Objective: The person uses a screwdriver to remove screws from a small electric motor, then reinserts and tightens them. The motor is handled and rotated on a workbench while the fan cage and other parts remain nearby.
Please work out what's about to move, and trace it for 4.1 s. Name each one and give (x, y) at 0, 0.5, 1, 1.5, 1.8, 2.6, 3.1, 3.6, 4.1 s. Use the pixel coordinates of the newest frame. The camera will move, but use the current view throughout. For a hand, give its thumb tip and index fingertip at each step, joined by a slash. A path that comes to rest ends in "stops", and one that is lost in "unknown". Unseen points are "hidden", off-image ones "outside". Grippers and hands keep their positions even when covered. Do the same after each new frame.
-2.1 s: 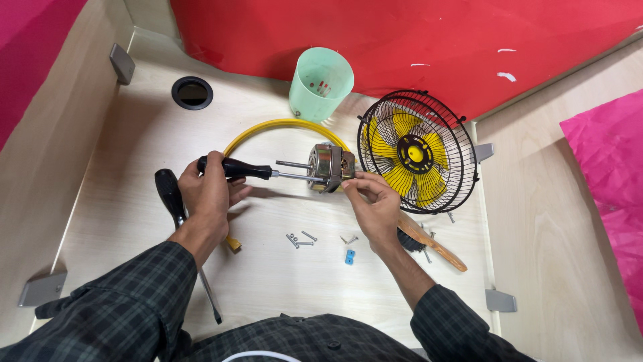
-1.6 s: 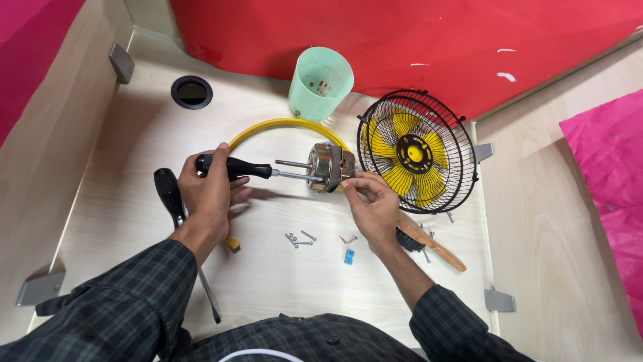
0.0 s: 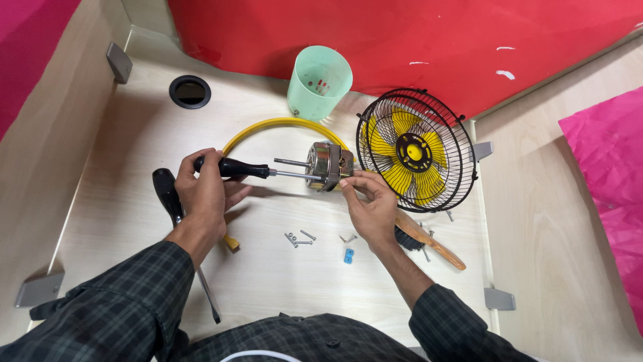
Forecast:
black-handled Phillips screwdriver: (255, 171) (255, 175) (258, 174) (247, 181) (252, 190) (273, 219) (257, 228) (249, 223) (252, 222)
small metal electric motor: (329, 166) (327, 167) (328, 165) (328, 165) (325, 164) (309, 173) (302, 180) (288, 176) (292, 177)
left hand: (220, 158)/(219, 153) (218, 161)/(216, 158) (219, 159)/(216, 159) (216, 153)/(203, 158) (228, 156)/(217, 159) (286, 148)/(276, 174) (286, 171)/(274, 189) (288, 178)/(256, 175) (301, 184)/(265, 165)
right hand: (343, 184)/(343, 181) (344, 183)/(344, 179) (335, 174)/(355, 164) (312, 168)/(350, 147) (309, 172)/(333, 150) (334, 157)/(317, 160) (326, 162)/(310, 166) (319, 178)/(312, 171) (319, 182)/(312, 183)

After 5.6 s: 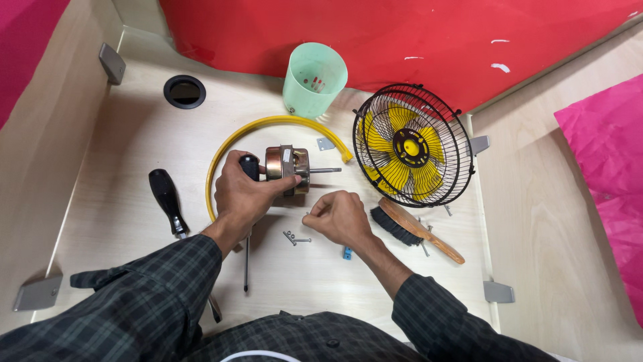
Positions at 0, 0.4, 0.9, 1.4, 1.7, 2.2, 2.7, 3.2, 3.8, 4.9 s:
black-handled Phillips screwdriver: (248, 221) (247, 223) (249, 225) (248, 227) (247, 226) (248, 228) (247, 221) (241, 217) (239, 219) (237, 213)
long silver bolt: (306, 214) (307, 179) (307, 186) (306, 190) (305, 191) (291, 197) stops
left hand: (299, 182)/(256, 165) (299, 184)/(255, 165) (296, 187)/(259, 170) (289, 182)/(261, 175) (288, 182)/(261, 176) (288, 182)/(263, 182) (259, 166)/(248, 168) (260, 184)/(232, 162) (260, 186)/(251, 173) (285, 226)/(282, 221)
right hand: (309, 220)/(316, 219) (315, 185)/(314, 176) (319, 189)/(319, 180) (318, 191)/(318, 186) (314, 193)/(316, 185) (302, 197)/(309, 181) stops

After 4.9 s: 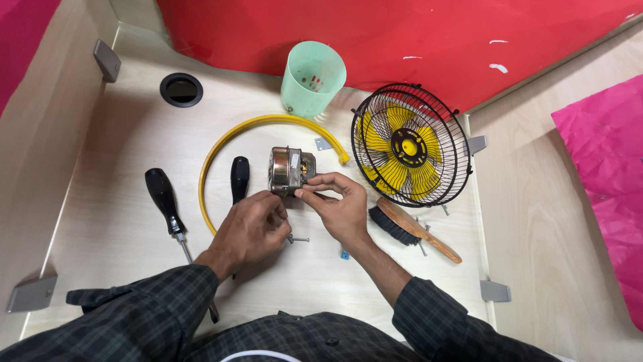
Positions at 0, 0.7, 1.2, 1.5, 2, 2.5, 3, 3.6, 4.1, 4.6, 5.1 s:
left hand: (283, 225)/(281, 220) (270, 182)/(269, 180) (265, 182)/(265, 176) (268, 180)/(268, 180) (280, 184)/(278, 186) stops

